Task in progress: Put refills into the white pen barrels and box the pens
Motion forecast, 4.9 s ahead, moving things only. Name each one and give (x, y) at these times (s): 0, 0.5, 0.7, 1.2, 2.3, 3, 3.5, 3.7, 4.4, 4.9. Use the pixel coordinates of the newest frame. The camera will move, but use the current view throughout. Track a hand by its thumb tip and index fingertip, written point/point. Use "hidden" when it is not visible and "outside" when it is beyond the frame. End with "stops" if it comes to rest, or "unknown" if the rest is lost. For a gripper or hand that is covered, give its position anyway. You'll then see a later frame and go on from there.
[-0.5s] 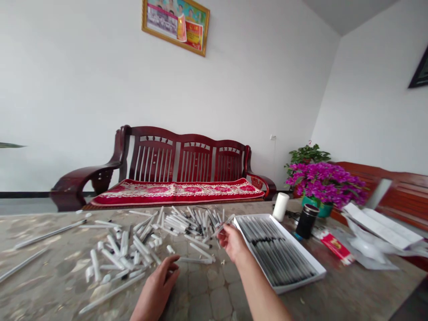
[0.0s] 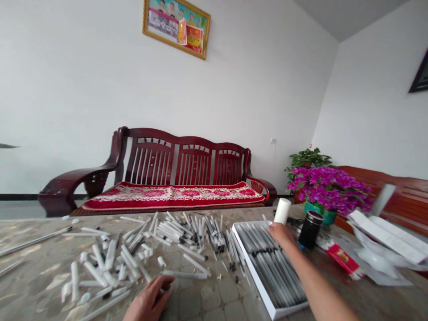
left hand: (169, 290)/(174, 284) (158, 282)/(165, 280) (158, 285)/(166, 284) (158, 285)/(168, 283) (159, 265)/(155, 270) (154, 271)/(148, 273) (158, 269)/(152, 273) (157, 267)/(151, 272) (160, 273)/(157, 276) (159, 269)/(155, 275)
right hand: (269, 229)/(268, 232) (259, 230)/(257, 233) (225, 237)/(222, 237) (202, 233)/(203, 231) (225, 254)/(224, 255) (194, 286)/(194, 289) (191, 283)/(190, 288) (187, 275)/(186, 282) (202, 245)/(197, 239) (222, 255)/(215, 258)

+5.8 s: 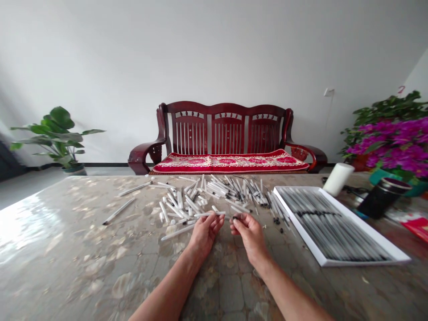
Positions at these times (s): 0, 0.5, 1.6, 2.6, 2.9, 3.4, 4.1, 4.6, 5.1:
white pen barrel: (210, 214) (212, 214) (215, 216) (216, 217) (216, 216) (217, 218) (234, 206) (234, 209) (229, 216)
left hand: (215, 213)/(214, 214) (220, 214)/(216, 215) (223, 215)/(219, 217) (225, 214)/(220, 218) (225, 214)/(221, 217) (227, 217)/(223, 220) (210, 207)/(220, 205) (211, 209)/(214, 209) (216, 220)/(212, 218)
right hand: (233, 219)/(234, 218) (232, 217)/(232, 215) (234, 216)/(232, 223) (235, 215)/(233, 223) (235, 215)/(233, 225) (232, 219)/(232, 230) (243, 214)/(239, 212) (247, 211)/(244, 213) (246, 214)/(243, 214)

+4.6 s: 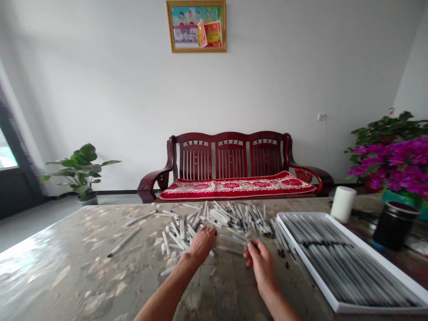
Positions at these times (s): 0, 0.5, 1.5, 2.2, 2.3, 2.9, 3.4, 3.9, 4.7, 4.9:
white pen barrel: (235, 240) (231, 248) (232, 257) (309, 242) (310, 243) hidden hidden hidden hidden hidden
white pen barrel: (241, 242) (241, 242) (241, 242) (241, 242) (241, 242) (241, 242) (241, 242) (237, 236) (204, 244) (202, 244)
left hand: (214, 240)/(216, 240) (217, 252)/(214, 250) (217, 258)/(219, 259) (215, 251)/(213, 247) (215, 251)/(213, 247) (215, 252)/(215, 247) (213, 252)/(216, 251) (217, 256)/(220, 255) (215, 242)/(216, 255) (214, 242)/(215, 251)
right hand: (248, 242)/(247, 244) (248, 245)/(245, 245) (244, 253)/(245, 257) (303, 239)/(304, 245) (307, 238)/(307, 245) (299, 231)/(301, 235) (244, 234)/(241, 235) (244, 239)/(242, 239) unknown

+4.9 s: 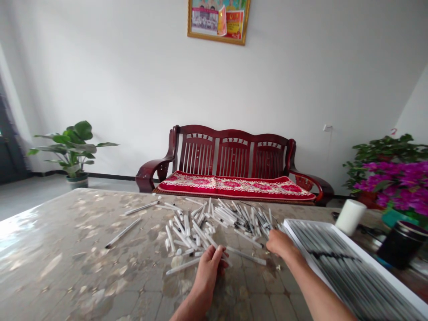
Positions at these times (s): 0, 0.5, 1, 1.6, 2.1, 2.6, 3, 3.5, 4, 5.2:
white pen barrel: (214, 244) (213, 247) (212, 257) (219, 253) (216, 248) (214, 247) (214, 247) (215, 247) stops
black pen refill: hidden (249, 252) (241, 270) (237, 256) hidden hidden hidden hidden hidden hidden
small black pen tip: hidden hidden hidden hidden hidden (271, 251) (240, 246) (239, 247) (240, 247) (240, 252)
left hand: (225, 243)/(224, 252) (216, 243)/(215, 245) (215, 244)/(214, 246) (228, 254)/(226, 255) (224, 248)/(223, 247) (222, 246)/(221, 245) (223, 247)/(221, 245) (223, 249)/(222, 246) (224, 248)/(222, 246) (232, 248)/(226, 249)
right hand: (264, 239)/(267, 236) (262, 267)/(256, 266) (258, 284)/(249, 282) (236, 253)/(238, 258) (278, 252)/(278, 250) (270, 252)/(268, 254) (240, 245)/(242, 246) (240, 246)/(240, 245) (240, 247)/(240, 247) (242, 247)/(239, 258)

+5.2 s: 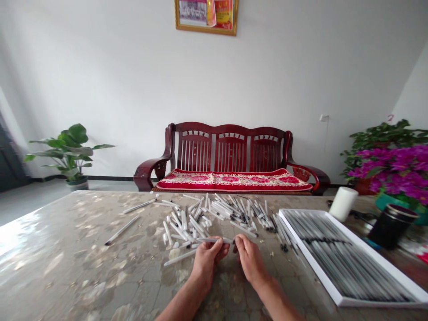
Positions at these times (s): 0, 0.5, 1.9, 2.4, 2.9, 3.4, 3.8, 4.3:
white pen barrel: (214, 240) (217, 240) (221, 244) (241, 230) (242, 232) (228, 235) (224, 238) (226, 239)
left hand: (226, 238)/(221, 240) (227, 239)/(223, 242) (233, 246)/(228, 247) (212, 225)/(217, 224) (210, 225)/(215, 229) (206, 223)/(205, 220) (205, 227)/(203, 225) (214, 227)/(210, 226)
right hand: (236, 237)/(234, 247) (233, 240)/(233, 249) (231, 242)/(233, 255) (246, 232)/(244, 243) (246, 231)/(243, 242) (236, 240)/(230, 240) (236, 245)/(229, 241) (236, 245)/(231, 243)

